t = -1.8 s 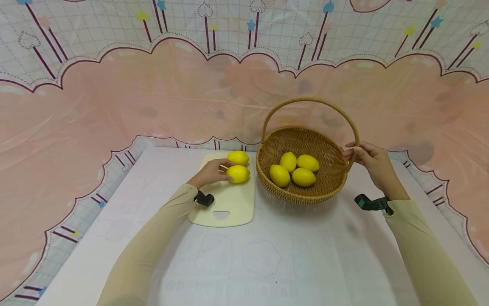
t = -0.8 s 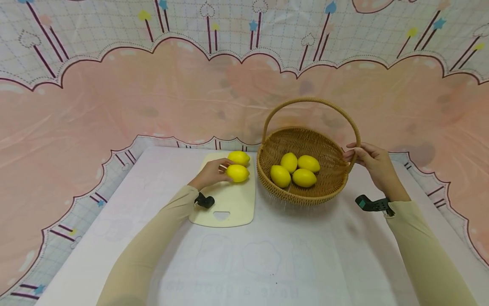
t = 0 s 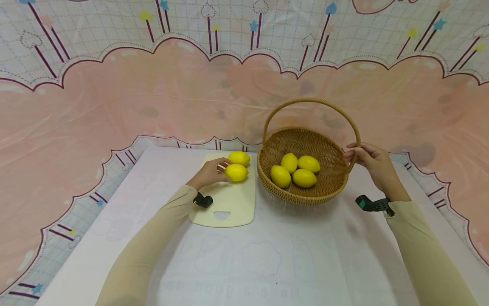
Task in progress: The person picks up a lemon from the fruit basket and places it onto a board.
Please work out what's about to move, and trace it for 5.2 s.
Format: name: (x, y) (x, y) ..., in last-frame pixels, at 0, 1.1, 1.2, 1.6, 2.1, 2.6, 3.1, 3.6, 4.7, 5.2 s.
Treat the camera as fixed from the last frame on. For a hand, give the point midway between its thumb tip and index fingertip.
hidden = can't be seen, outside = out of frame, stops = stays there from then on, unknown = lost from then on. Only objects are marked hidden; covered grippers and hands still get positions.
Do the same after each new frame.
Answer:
yellow lemon: (281, 176) (281, 176) (281, 176) (281, 176) (281, 176) (282, 179) (287, 179) (298, 186) (302, 189) (303, 189)
left hand: (227, 172) (249, 149) (256, 148) (276, 154) (285, 162) (281, 170) (285, 169) (292, 180) (296, 186) (293, 190)

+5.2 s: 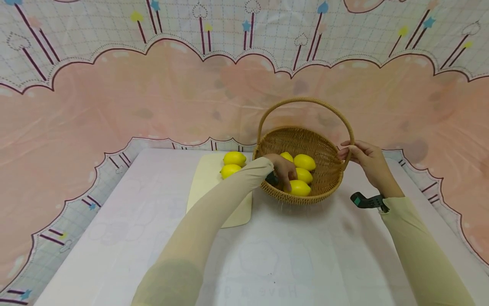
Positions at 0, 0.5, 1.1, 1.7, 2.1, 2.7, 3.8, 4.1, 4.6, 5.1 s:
yellow lemon: (299, 188) (297, 188) (295, 187) (295, 188) (295, 187) (294, 186) (303, 173) (305, 160) (298, 152) (277, 156)
left hand: (289, 189) (288, 187) (287, 185) (290, 186) (282, 186) (285, 188) (298, 169) (299, 159) (291, 152) (271, 156)

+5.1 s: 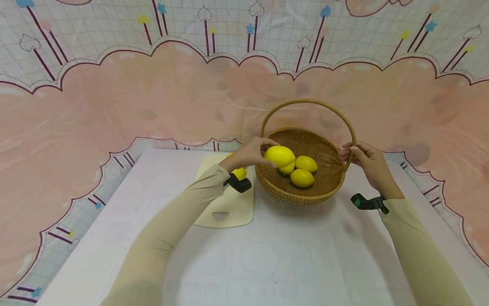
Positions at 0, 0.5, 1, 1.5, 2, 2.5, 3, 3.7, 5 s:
yellow lemon: (280, 156) (257, 156) (241, 161) (236, 175) (234, 184) (234, 190) (232, 190) (232, 193) (235, 191)
left hand: (273, 157) (250, 157) (235, 161) (229, 175) (228, 184) (228, 189) stops

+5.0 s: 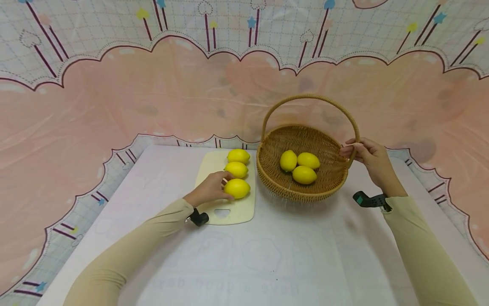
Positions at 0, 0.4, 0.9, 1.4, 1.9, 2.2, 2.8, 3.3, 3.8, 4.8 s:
left hand: (230, 189) (231, 189) (229, 188) (227, 177) (254, 154) (278, 151) (301, 158) (300, 167) (298, 170) (297, 181)

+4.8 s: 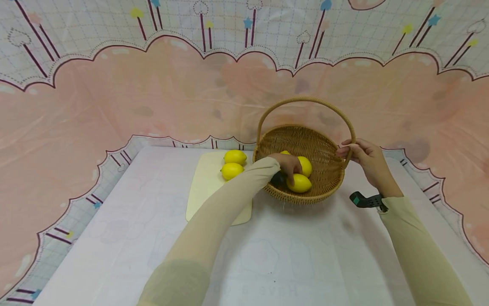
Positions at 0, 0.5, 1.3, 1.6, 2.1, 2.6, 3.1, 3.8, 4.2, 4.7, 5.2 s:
yellow lemon: (300, 183) (299, 184) (301, 185) (301, 185) (300, 184) (300, 184) (301, 185) (299, 184) (303, 179) (307, 175) (308, 168)
left hand: (293, 182) (293, 183) (292, 186) (293, 185) (292, 184) (295, 185) (296, 184) (293, 184) (298, 179) (301, 174) (302, 168)

